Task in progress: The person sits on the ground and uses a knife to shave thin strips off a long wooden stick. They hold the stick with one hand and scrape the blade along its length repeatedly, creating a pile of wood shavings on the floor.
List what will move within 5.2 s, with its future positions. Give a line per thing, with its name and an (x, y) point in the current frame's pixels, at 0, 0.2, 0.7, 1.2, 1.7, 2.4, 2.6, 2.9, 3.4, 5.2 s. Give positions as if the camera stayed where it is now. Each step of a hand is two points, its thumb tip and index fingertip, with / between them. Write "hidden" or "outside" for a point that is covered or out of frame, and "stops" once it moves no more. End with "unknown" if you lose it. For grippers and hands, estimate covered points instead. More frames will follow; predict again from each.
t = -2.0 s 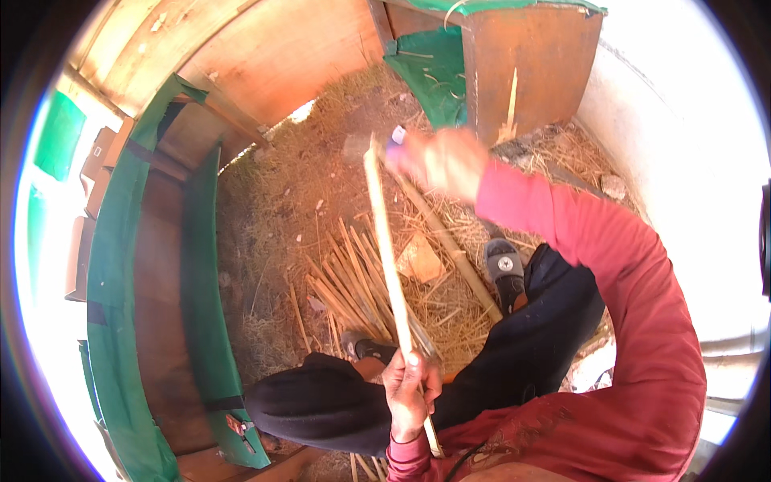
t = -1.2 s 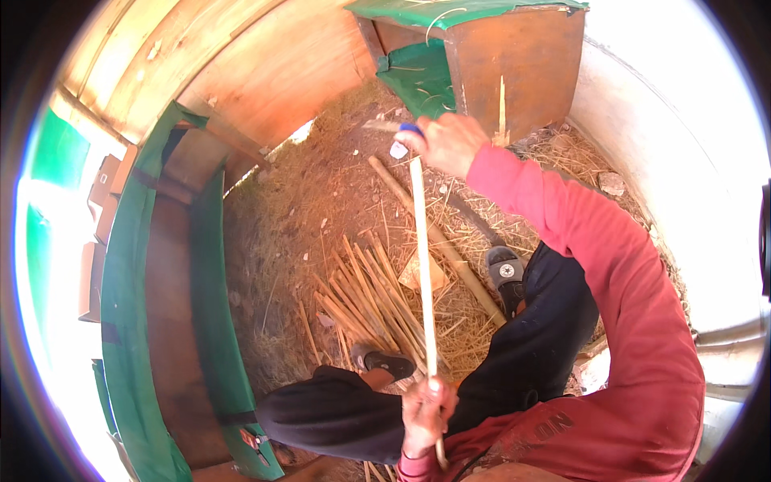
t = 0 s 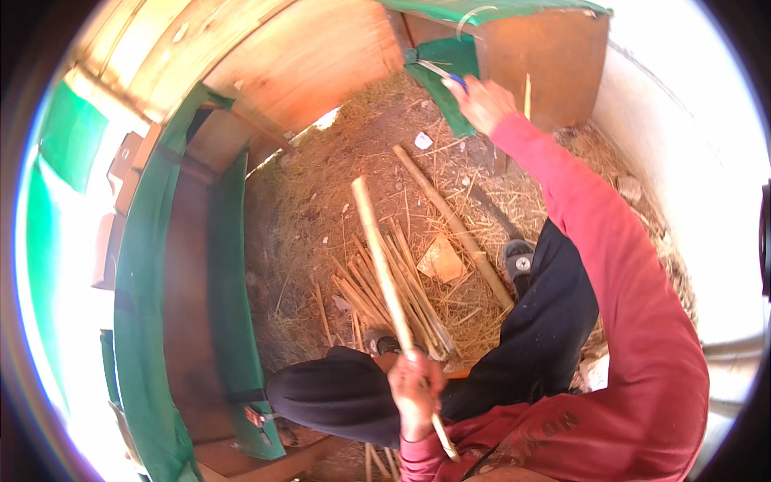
long pale wooden stick: (396, 311) (375, 298) (390, 279) (375, 289) (415, 289) (394, 296) (411, 290) (368, 303) (392, 300) (397, 285)
blue-handled knife: (454, 81) (411, 128) (389, 220) (387, 180) (417, 105) (391, 197) (414, 114) (394, 148) (384, 212) (396, 188)
left hand: (410, 350)/(426, 372) (389, 329)/(407, 347) (405, 324)/(426, 349) (385, 327)/(411, 344) (420, 339)/(434, 365) (396, 332)/(414, 357) (404, 356)/(423, 379) (367, 338)/(396, 366) (391, 335)/(414, 366) (412, 333)/(439, 338)
right hand: (441, 92)/(463, 98) (413, 146)/(434, 141) (393, 226)/(407, 201) (392, 192)/(411, 176) (407, 127)/(432, 120) (392, 205)/(406, 181) (405, 129)/(426, 128) (393, 161)/(413, 151) (391, 224)/(406, 201) (397, 201)/(413, 188)

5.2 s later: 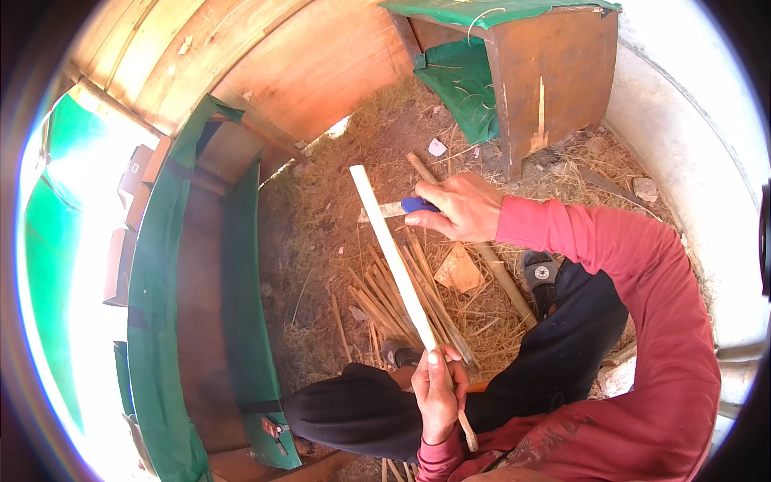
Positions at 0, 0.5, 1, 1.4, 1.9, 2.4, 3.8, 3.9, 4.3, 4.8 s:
long pale wooden stick: (413, 305) (406, 312) (411, 312) (413, 318) (436, 334) (418, 311) (425, 318) (427, 325) (408, 371) (413, 321)
blue-handled knife: (410, 205) (409, 205) (395, 231) (398, 229) (425, 102) (410, 242) (412, 206) (415, 195) (454, 151) (403, 243)
left hand: (429, 353)/(457, 356) (418, 353)/(447, 374) (424, 349)/(447, 378) (424, 349)/(446, 375) (439, 366)/(453, 389) (430, 353)/(452, 355) (431, 347)/(449, 368) (430, 351)/(448, 372) (415, 391)/(437, 397) (424, 360)/(437, 349)
right hand: (412, 219)/(427, 203) (410, 226)/(431, 220) (402, 215)/(422, 191) (401, 239)/(421, 218) (417, 139)/(438, 130) (412, 257)/(427, 232) (414, 213)/(429, 191) (415, 208)/(430, 190) (448, 154)/(465, 146) (403, 254)/(421, 234)

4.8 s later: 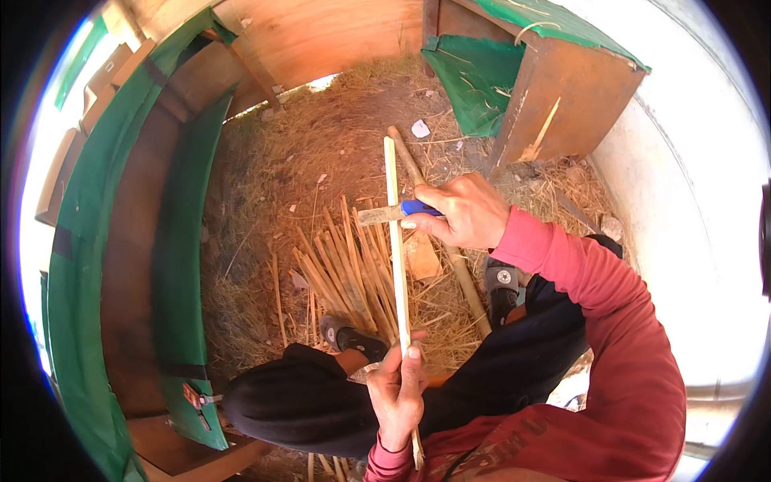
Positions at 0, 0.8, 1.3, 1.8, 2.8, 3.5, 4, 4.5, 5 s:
long pale wooden stick: (401, 299) (398, 307) (396, 301) (401, 304) (405, 301) (407, 311) (410, 311) (412, 320) (415, 317)
blue-handled knife: (408, 208) (414, 215) (422, 193) (436, 140) (424, 189) (435, 207) (431, 222) (425, 202) (439, 208)
left hand: (412, 346)/(422, 335) (415, 361)/(414, 343) (391, 354)/(419, 346) (409, 370)/(434, 375) (400, 359)/(427, 394) (408, 360)/(428, 391) (417, 370)/(429, 405) (426, 375)/(434, 407) (431, 373)/(443, 365)
right hand: (409, 220)/(429, 203) (421, 212)/(444, 202) (427, 207)/(450, 197) (438, 163)/(462, 157) (424, 211)/(444, 183) (438, 225)/(458, 199) (437, 245)/(457, 219) (428, 215)/(453, 206) (446, 225)/(463, 207)

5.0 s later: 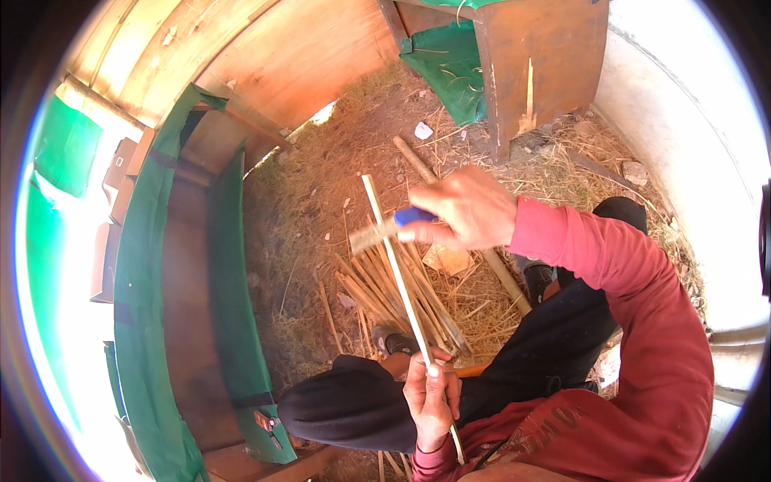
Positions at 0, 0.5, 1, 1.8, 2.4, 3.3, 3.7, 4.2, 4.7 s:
long pale wooden stick: (412, 317) (407, 317) (426, 310) (409, 320) (396, 319) (415, 307) (398, 306) (417, 299) (401, 302)
blue-handled knife: (404, 218) (406, 246) (441, 91) (403, 223) (435, 110) (432, 120) (409, 257) (459, 66) (410, 251)
left hand: (432, 365)/(447, 357) (422, 364)/(436, 353) (450, 377)/(463, 368) (430, 369)/(431, 347) (413, 361)/(418, 336) (415, 350)/(430, 326) (412, 352)/(410, 327) (439, 356)/(428, 332) (429, 351)/(407, 330)
right hand: (408, 232)/(431, 209) (412, 267)/(434, 236) (429, 100)/(455, 101) (408, 243)/(424, 215) (427, 121)/(448, 122) (434, 130)/(461, 141) (416, 273)/(436, 247) (447, 72)/(476, 91) (413, 265)/(432, 234)

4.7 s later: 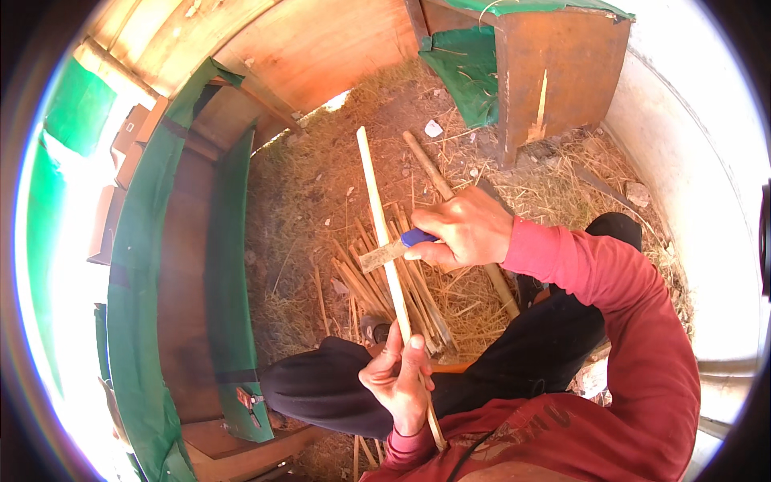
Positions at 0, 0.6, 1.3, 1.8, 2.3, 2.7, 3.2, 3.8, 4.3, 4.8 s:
long pale wooden stick: (395, 287) (390, 291) (398, 296) (394, 316) (406, 304) (382, 308) (400, 301) (403, 299) (409, 303) (401, 306)
blue-handled knife: (410, 239) (409, 237) (406, 232) (468, 94) (410, 229) (450, 124) (407, 235) (410, 218) (435, 155) (415, 230)
left hand: (417, 337)/(398, 315) (416, 342)/(403, 320) (403, 336)/(422, 330) (404, 341)/(420, 335) (415, 334)/(420, 320) (397, 332)/(394, 315) (413, 336)/(409, 316) (409, 338)/(421, 323) (415, 347)/(427, 335) (401, 343)/(426, 336)
right hand: (411, 251)/(432, 225) (412, 254)/(428, 228) (408, 246)/(432, 226) (458, 101)/(481, 119) (414, 235)/(440, 219) (446, 135)/(463, 145) (414, 242)/(429, 223) (414, 229)/(432, 211) (432, 167)/(451, 160) (419, 240)/(435, 220)

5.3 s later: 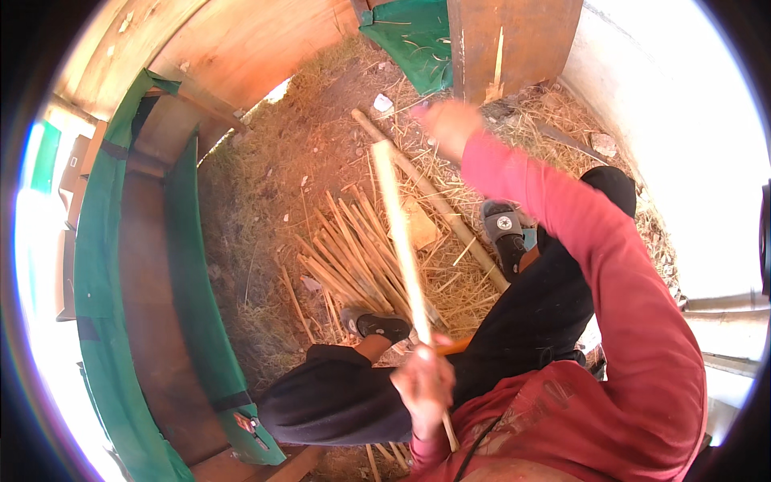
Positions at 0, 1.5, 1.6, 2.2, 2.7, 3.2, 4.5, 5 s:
long pale wooden stick: (414, 295) (391, 293) (394, 294) (399, 300) (394, 304) (394, 303) (399, 307) (400, 310)
blue-handled knife: (420, 110) (400, 224) (394, 190) (394, 227) (402, 259) (392, 171) (386, 204) (387, 223)
left hand: (418, 345)/(442, 336) (395, 350)/(432, 370) (398, 351)/(434, 373) (400, 338)/(428, 363) (388, 336)/(416, 364) (390, 338)/(420, 367) (395, 332)/(426, 360) (400, 329)/(422, 360)
right hand: (405, 130)/(425, 128) (400, 215)/(420, 194) (400, 203)/(419, 184) (401, 230)/(417, 207) (414, 274)/(426, 244) (395, 185)/(414, 178) (390, 221)/(414, 202) (394, 231)/(410, 204)

